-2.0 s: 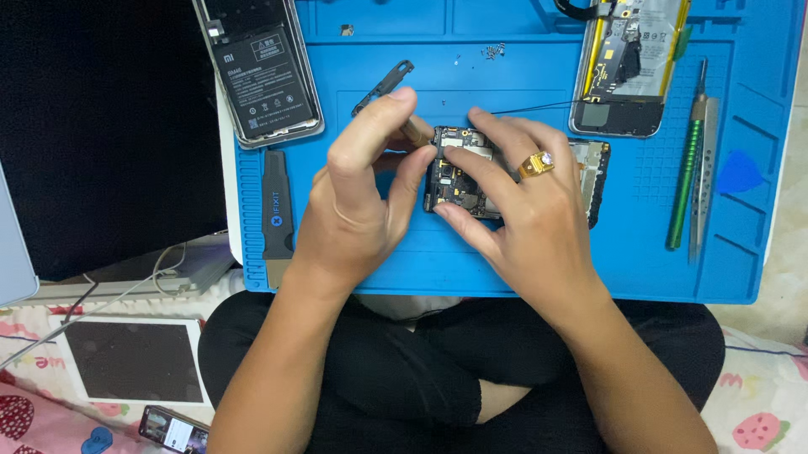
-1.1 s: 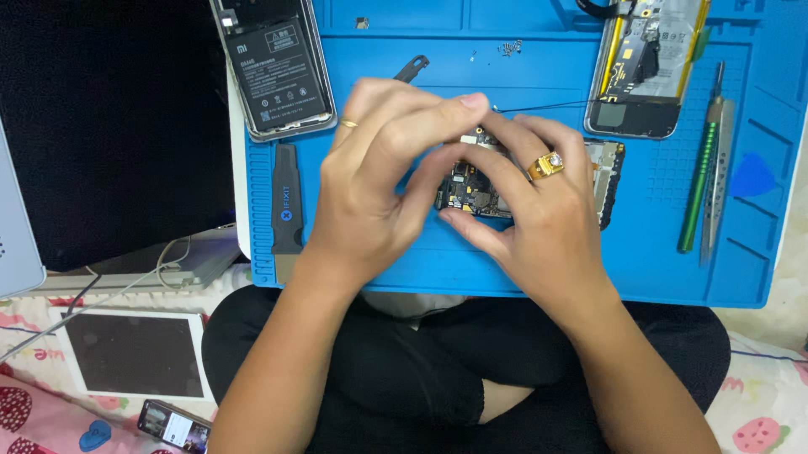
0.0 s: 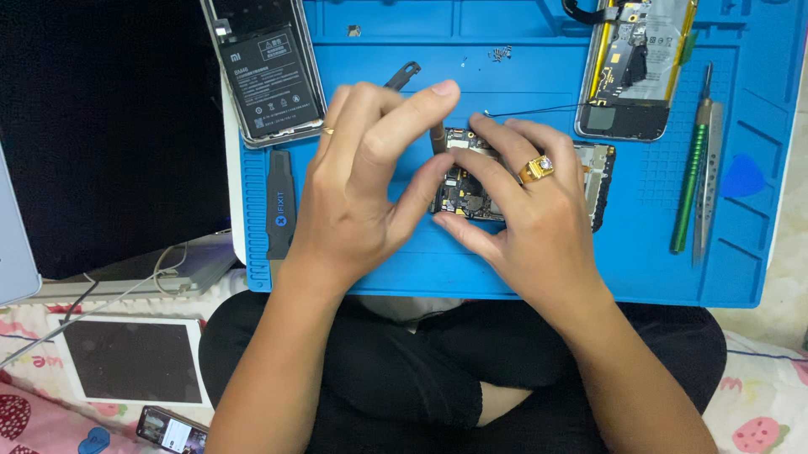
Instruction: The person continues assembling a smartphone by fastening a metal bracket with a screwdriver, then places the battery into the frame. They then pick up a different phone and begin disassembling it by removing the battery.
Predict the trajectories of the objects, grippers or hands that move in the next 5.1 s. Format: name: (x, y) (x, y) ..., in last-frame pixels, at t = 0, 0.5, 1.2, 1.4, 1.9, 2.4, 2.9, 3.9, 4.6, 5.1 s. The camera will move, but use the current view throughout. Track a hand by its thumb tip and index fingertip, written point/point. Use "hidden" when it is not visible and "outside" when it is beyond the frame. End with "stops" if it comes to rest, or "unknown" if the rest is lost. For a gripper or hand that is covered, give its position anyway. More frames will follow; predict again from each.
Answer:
gold precision screwdriver: (438, 134) (413, 123) (435, 140) hidden hidden hidden hidden (391, 103) (430, 138) (434, 142)
left hand: (448, 145)/(442, 92) (434, 151)/(396, 87) (439, 164)/(426, 107) (437, 169)/(456, 128) (445, 173)/(484, 157) (437, 171)/(463, 148) (467, 170)/(471, 129) (395, 111)/(359, 89) (429, 144)/(392, 113) (434, 146)/(400, 111)
right hand: (434, 206)/(455, 151) (433, 208)/(457, 152) (433, 209)/(456, 147) (436, 209)/(459, 150) (433, 206)/(463, 145) (434, 210)/(460, 145) (439, 200)/(458, 149) (434, 210)/(459, 150) (485, 166)/(497, 149) (494, 161)/(498, 167)

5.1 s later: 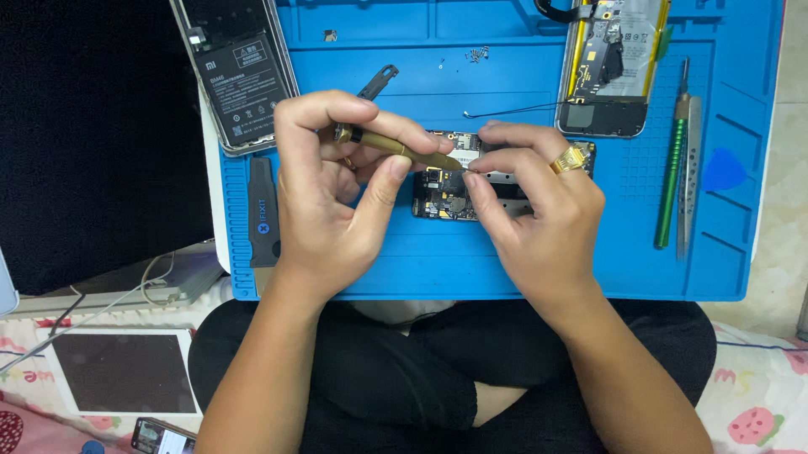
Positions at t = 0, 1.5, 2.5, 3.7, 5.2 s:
left hand: (405, 154)/(368, 121) (397, 159)/(370, 126) (410, 167)/(371, 119) (417, 147)/(420, 134) (433, 157)/(421, 120)
right hand: (472, 164)/(477, 171) (459, 171)/(470, 174) (445, 181)/(465, 156) (415, 207)/(429, 153) (418, 209)/(431, 160)

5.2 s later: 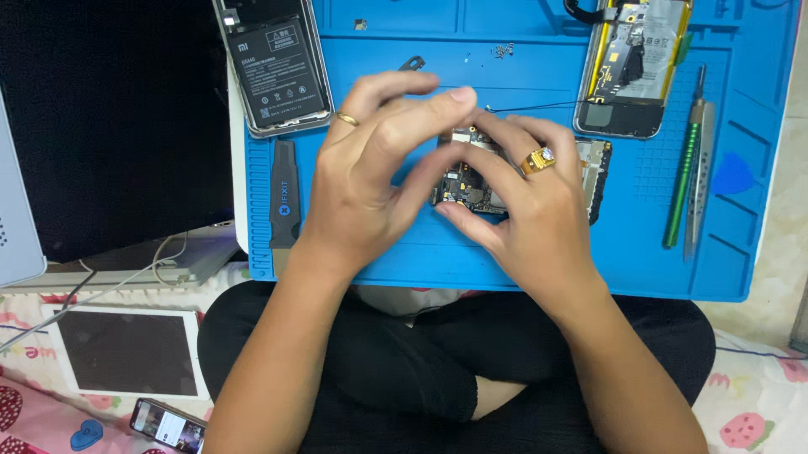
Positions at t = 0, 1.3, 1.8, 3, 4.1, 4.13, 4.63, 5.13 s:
gold precision screwdriver: hidden (126, 95) outside hidden (337, 221) stops
black phone frame with motherboard: (519, 174) (519, 200) (475, 193) stops
black Mi battery: (276, 72) (276, 72) (276, 72) (276, 72) (276, 73) (274, 71) (285, 92) hidden
left hand: (461, 143)/(458, 103) (245, 109)/(94, 32) (108, 65)/outside (326, 212)/(324, 189) (313, 124)/outside (314, 125)/outside (276, 68)/(242, 20) unknown
right hand: (437, 197)/(454, 148) (478, 199)/(478, 144) (438, 234)/(427, 155) (482, 237)/(481, 157) (520, 202)/(512, 143) (516, 201)/(509, 144) (486, 196)/(485, 148) (530, 171)/(520, 150)

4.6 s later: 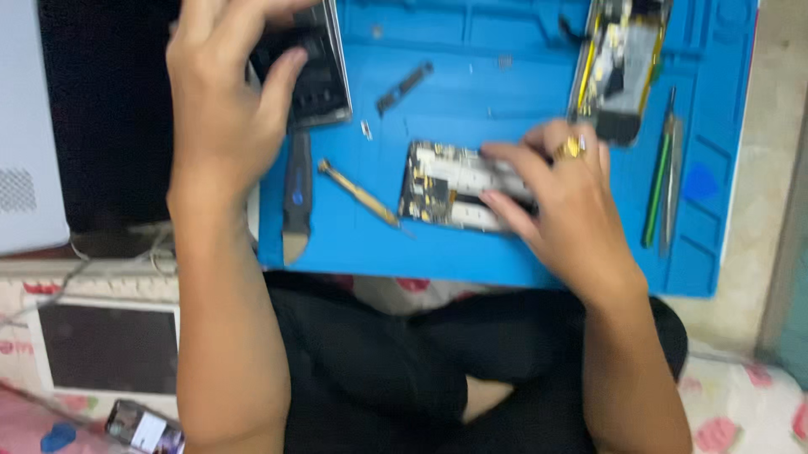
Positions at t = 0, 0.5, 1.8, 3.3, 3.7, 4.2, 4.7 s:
black Mi battery: (307, 73) hidden (494, 183) stops
right hand: (489, 181)/(491, 135) (534, 152)/(526, 133) (559, 168)/(558, 128) (471, 197)/(473, 181) (473, 197)/(475, 180) (469, 199)/(463, 192) (479, 195)/(452, 189)

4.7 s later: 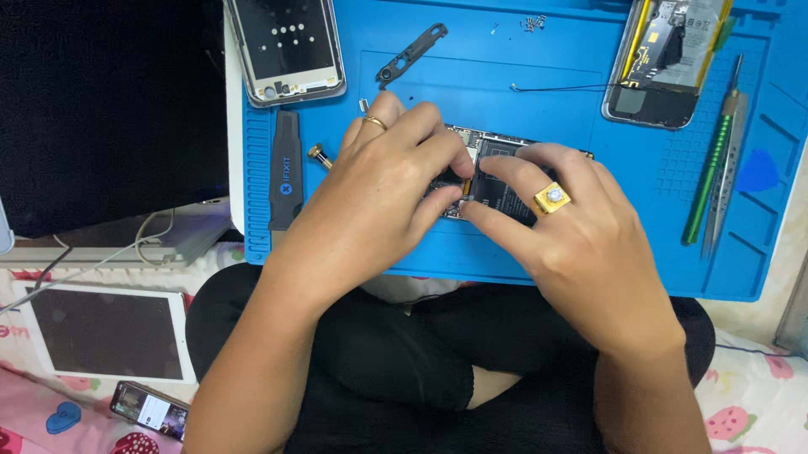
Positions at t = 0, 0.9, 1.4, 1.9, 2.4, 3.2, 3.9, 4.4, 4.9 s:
black phone frame with motherboard: (495, 179) (490, 180) (492, 187) (545, 105) (535, 105) (531, 111) (510, 121) (517, 116) (564, 97)
black Mi battery: (513, 183) (515, 187) (523, 201) (527, 156) (519, 145) (519, 153) (511, 164) (515, 161) (534, 134)
white-framed phone screen housing: (285, 28) (285, 28) (285, 28) (285, 28) (285, 28) outside outside outside outside
left hand: (459, 190)/(460, 175) (412, 119)/(427, 114) (428, 113)/(450, 99) (498, 187)/(483, 161) (300, 31)/outside outside outside outside (526, 240)/(497, 126)
right hand: (497, 204)/(466, 197) (494, 226)/(519, 152) (494, 223)/(546, 169) (535, 181)/(548, 154) (527, 182)/(540, 146) (535, 181)/(535, 132) (532, 180)/(519, 129) (534, 177)/(525, 130) (524, 183)/(553, 154)

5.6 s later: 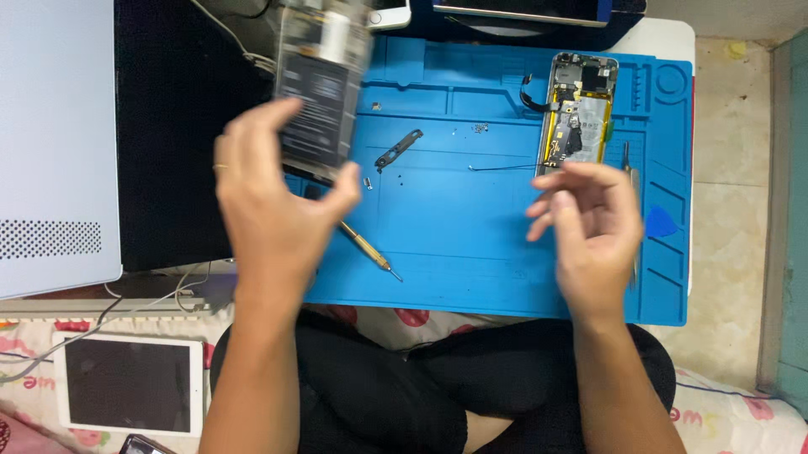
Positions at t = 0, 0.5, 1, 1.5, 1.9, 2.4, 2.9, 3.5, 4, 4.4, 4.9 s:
black phone frame with motherboard: (321, 86) (305, 92) (311, 89) (309, 91) (314, 91) (304, 86) (401, 121) (496, 225) stops
black Mi battery: (313, 111) (298, 110) (308, 108) (306, 107) (309, 109) (297, 102) (381, 145) (475, 227) stops
small circuit board with flex cable and antenna wire: (559, 136) (559, 136) (559, 136) (559, 136) (561, 129) (563, 129) (694, 153) (537, 209) (475, 226) (451, 231) (436, 229)
left hand: (346, 169)/(300, 108) (326, 150)/(282, 104) (339, 147)/(288, 95) (329, 141)/(271, 85) (349, 169)/(272, 80) (329, 146)/(255, 69) (378, 214)/(339, 100) (469, 251)/(474, 191) (449, 221)/(448, 230) (436, 212)/(427, 185) (436, 205)/(432, 208)
right hand: (559, 193)/(565, 172) (616, 169)/(635, 141) (532, 174)/(600, 124) (536, 173)/(602, 126) (551, 155)/(584, 133) (564, 153)/(578, 153) (646, 180)/(651, 175) (500, 224)/(487, 234) (489, 236)/(501, 221) (470, 253)/(480, 235) (459, 258)/(460, 249)

